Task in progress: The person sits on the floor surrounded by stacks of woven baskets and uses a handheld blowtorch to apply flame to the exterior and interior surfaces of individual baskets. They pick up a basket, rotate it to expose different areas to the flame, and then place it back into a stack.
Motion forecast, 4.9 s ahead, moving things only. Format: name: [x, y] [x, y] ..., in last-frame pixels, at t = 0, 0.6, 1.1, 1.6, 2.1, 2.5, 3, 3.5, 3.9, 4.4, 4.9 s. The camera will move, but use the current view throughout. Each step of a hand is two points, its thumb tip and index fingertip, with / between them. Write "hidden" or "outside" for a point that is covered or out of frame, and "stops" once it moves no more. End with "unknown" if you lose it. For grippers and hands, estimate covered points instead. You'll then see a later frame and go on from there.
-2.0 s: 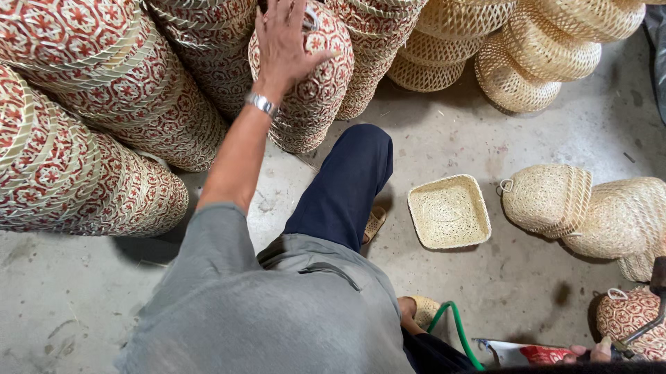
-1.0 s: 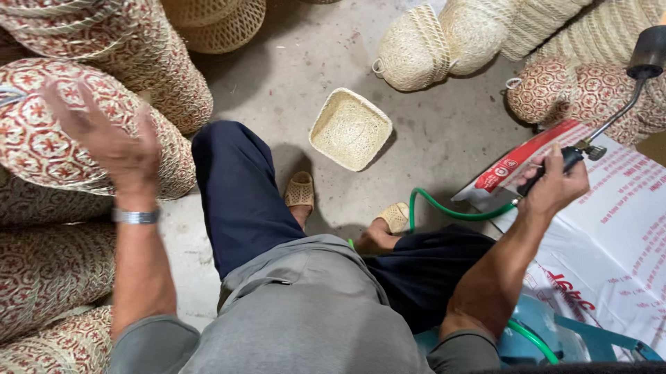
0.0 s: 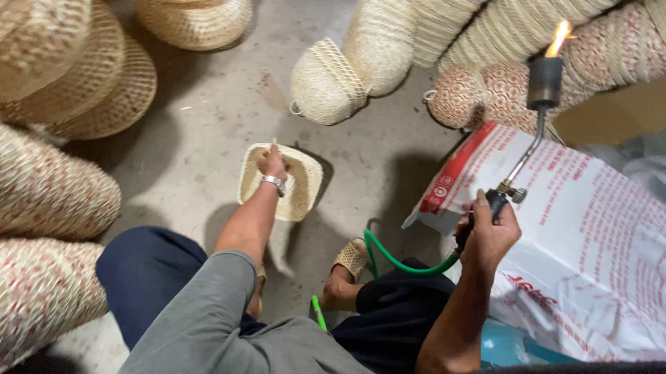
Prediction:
gas blowtorch with green hose: [522, 161] [438, 154] [333, 155] [303, 137] [312, 138] [308, 143] [311, 147] [300, 139] [300, 146] [315, 148] [315, 144]
square plain woven basket: [281, 182] [263, 95] stops
short stack of red-patterned woven baskets: [473, 96] [473, 96] [473, 96] [473, 96] [473, 96] [473, 96] [517, 97] [512, 91] [487, 85] [447, 88] [372, 155]
left hand: [274, 140]/[274, 148] [358, 189]/[369, 182] [332, 192]/[335, 192] [305, 174]/[310, 175] [310, 175]/[315, 175] [306, 178]/[311, 178] [309, 188]/[316, 185] [304, 178]/[308, 177] [302, 181]/[305, 178] [317, 178]/[322, 176] [320, 175]/[325, 172]
right hand: [482, 193]/[479, 201] [388, 206]/[394, 198] [331, 228]/[347, 194] [397, 233]/[397, 240] [400, 232]/[401, 234] [429, 205]/[430, 210] [520, 125]/[544, 119] [533, 104]/[573, 124] [489, 98]/[521, 92] [438, 106]/[450, 91] [353, 176]/[360, 163]

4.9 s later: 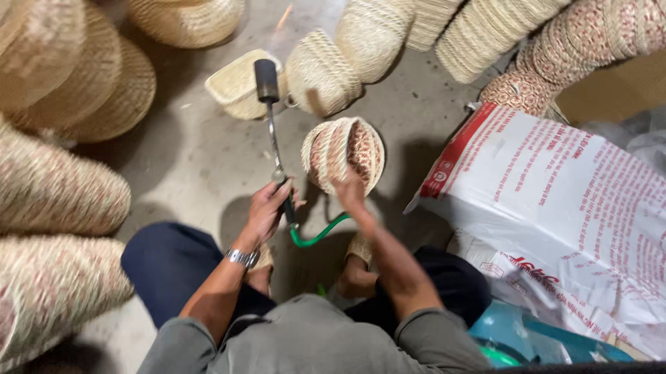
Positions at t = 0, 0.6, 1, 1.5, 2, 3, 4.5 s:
gas blowtorch with green hose: [276, 151] [297, 185] [358, 172] [360, 179] [354, 165] [304, 185] [307, 200]
short stack of red-patterned woven baskets: [342, 156] outside [192, 343] [206, 342] [202, 337] outside [216, 304]
round red-patterned woven basket: hidden hidden hidden hidden [223, 223] [237, 245] [235, 243]
left hand: [286, 186]/[293, 180] [299, 220]/[304, 216] [289, 256]/[276, 239] [283, 249]/[284, 239] [237, 226]/[226, 221] [276, 235]/[276, 227] [261, 220]/[265, 220]
right hand: [330, 177]/[337, 161] [310, 229]/[298, 218] [346, 219]/[351, 226] [349, 230]/[349, 225] [339, 220]/[341, 214] [286, 233]/[311, 226] [294, 235]/[303, 238]

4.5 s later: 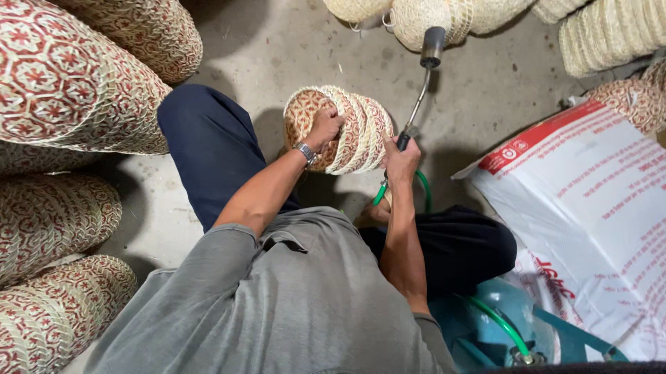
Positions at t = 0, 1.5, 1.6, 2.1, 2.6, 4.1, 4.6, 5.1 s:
gas blowtorch with green hose: [416, 107] [403, 86] [406, 84] [399, 85] [459, 65] [444, 37] [447, 43] [402, 72]
short stack of red-patterned woven baskets: [352, 131] [343, 164] [344, 161] [345, 126] stops
round red-patterned woven basket: [313, 125] [327, 114] [322, 112] [328, 95] [328, 22] outside outside outside
left hand: [348, 115]/[349, 118] [372, 106]/[362, 120] [368, 104]/[352, 124] [368, 104]/[377, 99] [320, 33]/[315, 7] outside outside outside
right hand: [385, 136]/[391, 143] [372, 119]/[392, 128] [375, 119]/[393, 129] [376, 115]/[393, 130] [429, 109]/[426, 118] [455, 95]/[455, 113] [459, 95]/[459, 116] [424, 121]/[426, 135]

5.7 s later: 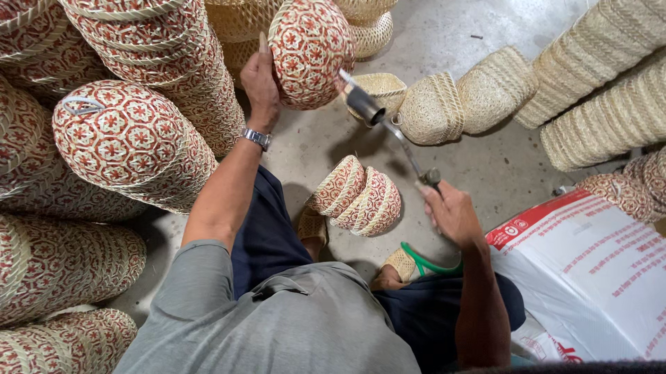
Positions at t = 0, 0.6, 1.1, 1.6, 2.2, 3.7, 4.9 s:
gas blowtorch with green hose: [407, 153] [404, 133] [440, 154] [440, 127] [438, 109] [377, 116] [368, 130]
round red-patterned woven basket: [310, 54] [332, 78] [334, 74] [326, 66] [354, 84] [352, 106] [333, 74]
left hand: [263, 49]/[274, 69] [302, 77]/[313, 76] [298, 66]/[304, 68] [334, 113]/[329, 115] [351, 145]/[352, 137] [318, 126]/[318, 118] [311, 115]/[300, 97]
right hand: [425, 188]/[421, 195] [418, 169]/[424, 184] [452, 179]/[454, 195] [456, 160]/[460, 178] [442, 141]/[441, 157] [396, 153]/[406, 162] [380, 162]/[393, 171]

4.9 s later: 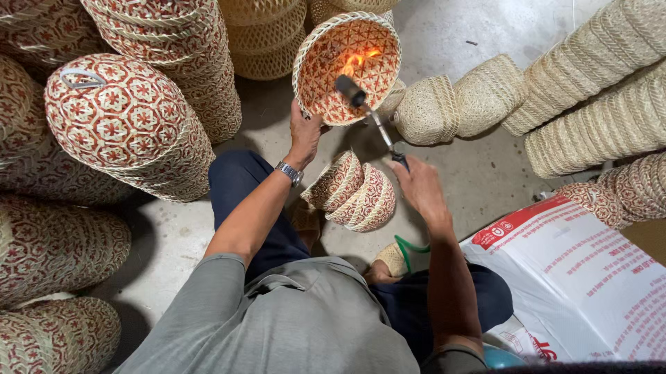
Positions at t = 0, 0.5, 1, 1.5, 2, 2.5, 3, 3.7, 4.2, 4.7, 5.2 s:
gas blowtorch with green hose: [381, 129] [396, 128] [410, 116] [428, 127] [435, 124] [402, 103] [444, 111] [399, 142] [395, 147] [416, 116] [424, 132]
round red-patterned woven basket: [347, 69] [323, 48] [335, 57] [331, 62] [332, 71] [349, 89] [377, 141] [351, 122] [322, 63] [337, 81] [334, 89]
left hand: [321, 109]/[310, 89] [304, 97]/[283, 75] [310, 101]/[295, 82] [296, 86]/[297, 78] [290, 86]/[296, 78] [308, 99]/[310, 91] [350, 171]/[341, 155] [312, 136]/[312, 130] [299, 99]/[285, 85] [303, 102]/[300, 86] [304, 108]/[301, 80]
right hand: [391, 163]/[402, 172] [406, 167]/[415, 172] [415, 151]/[424, 162] [435, 163]/[439, 183] [441, 163]/[442, 183] [418, 144]/[423, 163] [418, 155]/[433, 159] [411, 179]/[415, 189] [406, 179]/[409, 177] [420, 151]/[430, 156] [432, 167]/[436, 178]

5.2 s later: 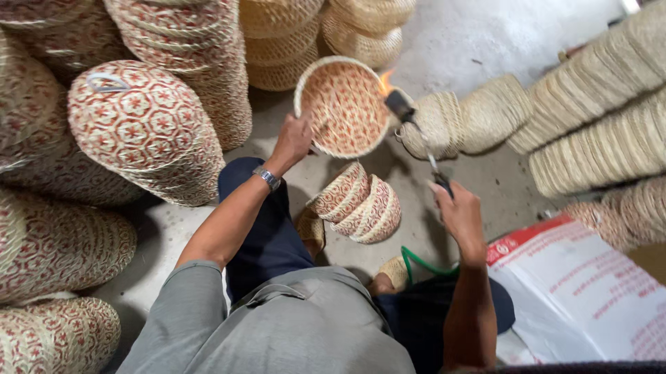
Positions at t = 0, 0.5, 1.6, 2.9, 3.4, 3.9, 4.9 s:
gas blowtorch with green hose: [428, 152] [465, 161] [486, 166] [433, 152] [417, 161] [415, 159] [394, 172]
round red-patterned woven basket: [342, 107] [350, 157] [326, 107] [325, 73] [316, 69] [322, 70] [323, 78]
left hand: [313, 124]/[311, 98] [321, 176]/[323, 165] [325, 130]/[315, 115] [267, 60]/[272, 51] [263, 68]/[283, 64] [281, 64]/[283, 87] [289, 77]/[303, 81]
right hand: [435, 186]/[438, 196] [461, 193]/[456, 205] [474, 198]/[467, 211] [442, 187]/[440, 202] [425, 198]/[422, 211] [430, 192]/[426, 204] [411, 204]/[414, 220]

